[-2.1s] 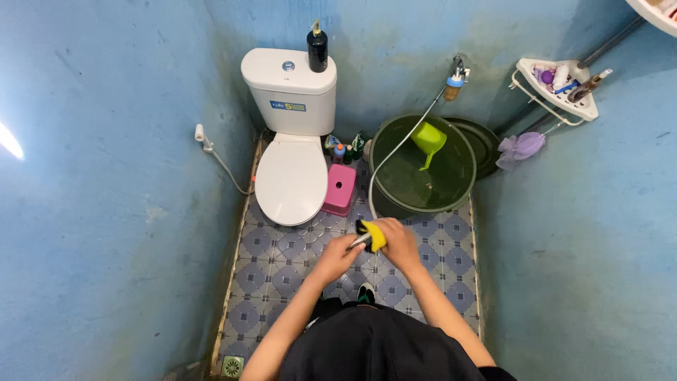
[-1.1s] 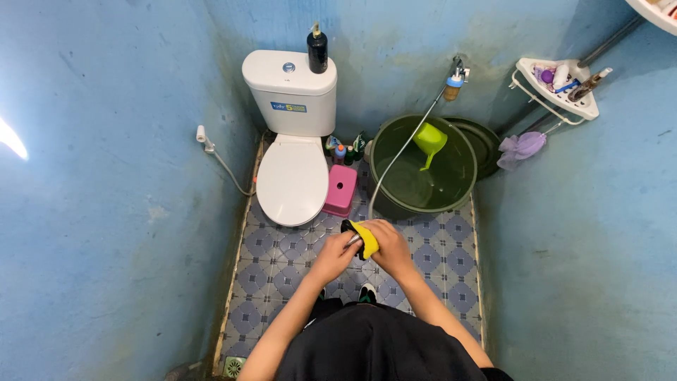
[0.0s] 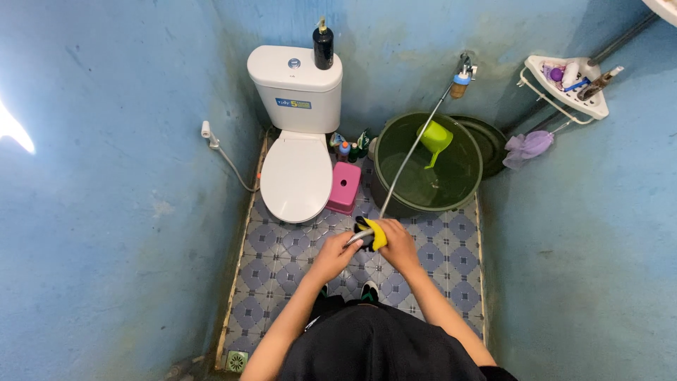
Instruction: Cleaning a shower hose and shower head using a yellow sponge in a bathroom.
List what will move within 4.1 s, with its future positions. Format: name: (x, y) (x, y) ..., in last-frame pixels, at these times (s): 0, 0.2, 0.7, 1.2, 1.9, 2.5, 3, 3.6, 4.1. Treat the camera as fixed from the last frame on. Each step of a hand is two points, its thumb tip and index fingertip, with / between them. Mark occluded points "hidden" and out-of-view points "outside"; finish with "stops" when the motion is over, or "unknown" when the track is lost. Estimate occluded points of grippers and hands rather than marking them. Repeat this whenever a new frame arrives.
yellow cleaning cloth with black edging: (374, 234) (362, 240) (369, 237) (374, 233) (368, 230) (393, 222) (366, 236) stops
left hand: (361, 242)/(355, 245) (358, 243)/(357, 240) (361, 243)/(358, 243) (362, 245)/(354, 247) (357, 246)/(354, 247) (346, 249)/(340, 253) (359, 244)/(357, 243) (353, 238)/(351, 242) (358, 240)/(354, 247)
right hand: (379, 241)/(374, 221) (367, 243)/(361, 226) (372, 240)/(365, 222) (378, 239)/(372, 222) (372, 238)/(366, 220) (395, 231)/(392, 211) (369, 240)/(364, 223) stops

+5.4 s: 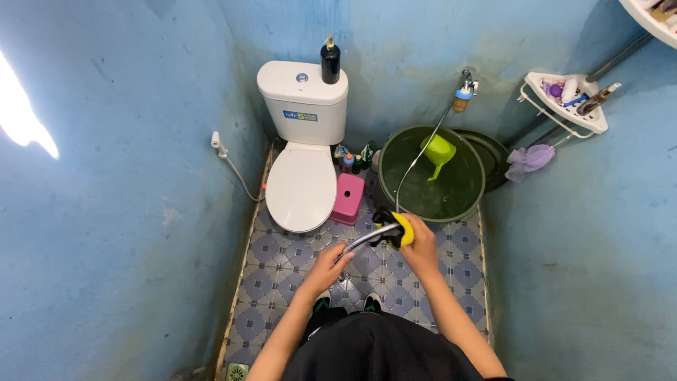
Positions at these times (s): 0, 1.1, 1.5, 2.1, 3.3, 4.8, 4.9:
yellow cleaning cloth with black edging: (399, 228) (351, 196) (347, 207) (353, 241) (389, 239) (412, 243) (411, 244)
chrome shower head with metal hose: (368, 236) (348, 227) (333, 227) (343, 242) (377, 241) (400, 245) (400, 245)
left hand: (353, 254)/(345, 256) (330, 250)/(322, 259) (325, 245)/(318, 257) (344, 243)/(344, 244) (375, 245)/(368, 249) (401, 248)/(396, 250) (399, 248)/(392, 253)
right hand: (396, 234)/(400, 215) (359, 207)/(355, 198) (348, 215)/(345, 197) (359, 248)/(349, 228) (395, 248)/(389, 228) (416, 249)/(413, 231) (415, 251)/(412, 232)

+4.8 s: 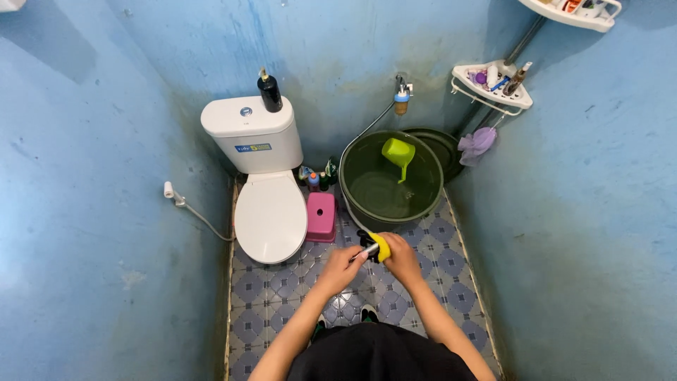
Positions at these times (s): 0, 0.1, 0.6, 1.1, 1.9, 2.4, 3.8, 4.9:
yellow cleaning cloth with black edging: (379, 247) (378, 247) (370, 254) (375, 253) (367, 251) (365, 254) (366, 242) (368, 244)
chrome shower head with metal hose: (367, 251) (367, 251) (358, 258) (360, 255) (356, 256) (352, 256) (351, 247) (347, 246)
left hand: (366, 254)/(363, 257) (365, 254)/(361, 260) (362, 262)/(359, 262) (358, 263)/(354, 261) (361, 260)/(352, 261) (360, 261)/(353, 260) (348, 255)/(345, 252) (343, 259)/(338, 262)
right hand: (384, 251)/(377, 234) (384, 253)/(377, 235) (370, 258)/(368, 241) (379, 259)/(374, 239) (368, 255)/(365, 238) (366, 259)/(360, 238) (367, 248)/(362, 229) (368, 249)/(367, 226)

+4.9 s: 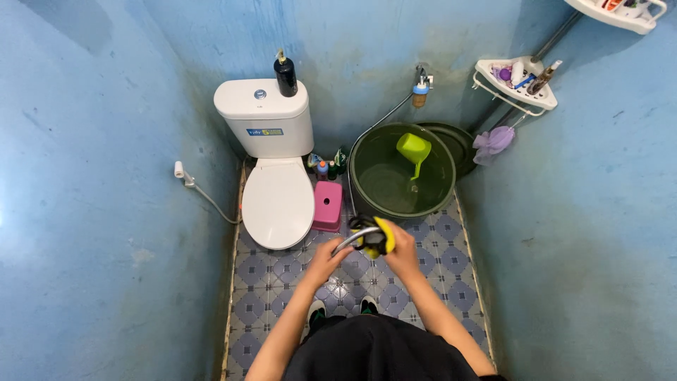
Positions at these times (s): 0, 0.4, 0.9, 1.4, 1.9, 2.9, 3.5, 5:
yellow cleaning cloth with black edging: (379, 236) (368, 243) stops
left hand: (351, 249)/(346, 252) (360, 247)/(357, 243) (359, 243)/(356, 239) stops
right hand: (378, 241)/(379, 218) (373, 247)/(366, 229) (368, 247)/(362, 228) (364, 244)/(359, 226) (367, 247)/(363, 227) stops

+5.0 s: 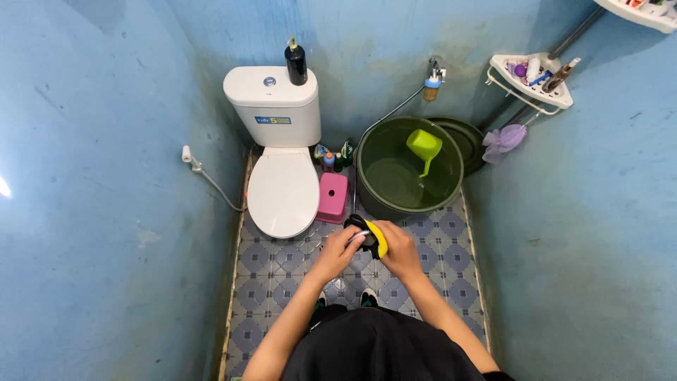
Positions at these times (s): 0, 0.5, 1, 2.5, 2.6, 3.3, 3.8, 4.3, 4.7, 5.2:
yellow cleaning cloth with black edging: (373, 237) (381, 231) (370, 236) (365, 243) (371, 235) (391, 219) (377, 220) (372, 243) (421, 201) (421, 226)
chrome shower head with metal hose: (360, 235) (362, 230) (355, 242) (336, 211) (340, 201) (334, 188) (369, 230) (390, 205) (399, 226) (432, 196)
left hand: (364, 238)/(363, 234) (361, 245)/(355, 237) (362, 249)/(356, 241) (339, 223)/(323, 209) (335, 223)/(320, 218) (336, 220)/(344, 228) (358, 242)/(358, 254) (363, 248)/(363, 250) (382, 239)/(377, 253) (414, 221)/(411, 234)
right hand: (377, 242)/(374, 222) (385, 238)/(383, 214) (374, 238)/(369, 223) (370, 233)/(370, 224) (378, 225)/(373, 228) (389, 223)/(398, 208) (372, 219)/(373, 206) (358, 248)/(362, 233) (439, 184)/(426, 198) (430, 197)/(417, 201)

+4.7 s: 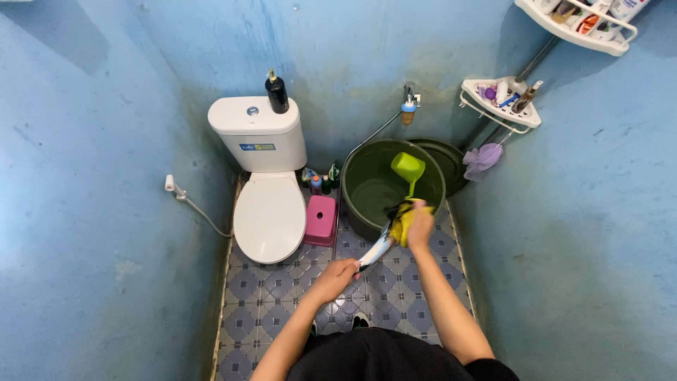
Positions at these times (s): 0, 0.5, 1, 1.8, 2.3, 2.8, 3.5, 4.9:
yellow cleaning cloth with black edging: (402, 221) (400, 247) (430, 235) (413, 198) (402, 121) (435, 43) outside outside
chrome shower head with metal hose: (378, 249) (409, 218) (420, 220) (444, 170) (427, 74) outside outside outside
left hand: (358, 263)/(354, 278) (390, 244)/(388, 257) (395, 242)/(393, 257) (399, 192)/(397, 185) (391, 113)/(393, 111) (411, 67)/(414, 63) outside outside
right hand: (418, 204)/(407, 218) (408, 218)/(396, 223) (444, 199)/(444, 189) (407, 177)/(409, 170) (397, 98)/(395, 99) (434, 7)/(436, 14) outside outside

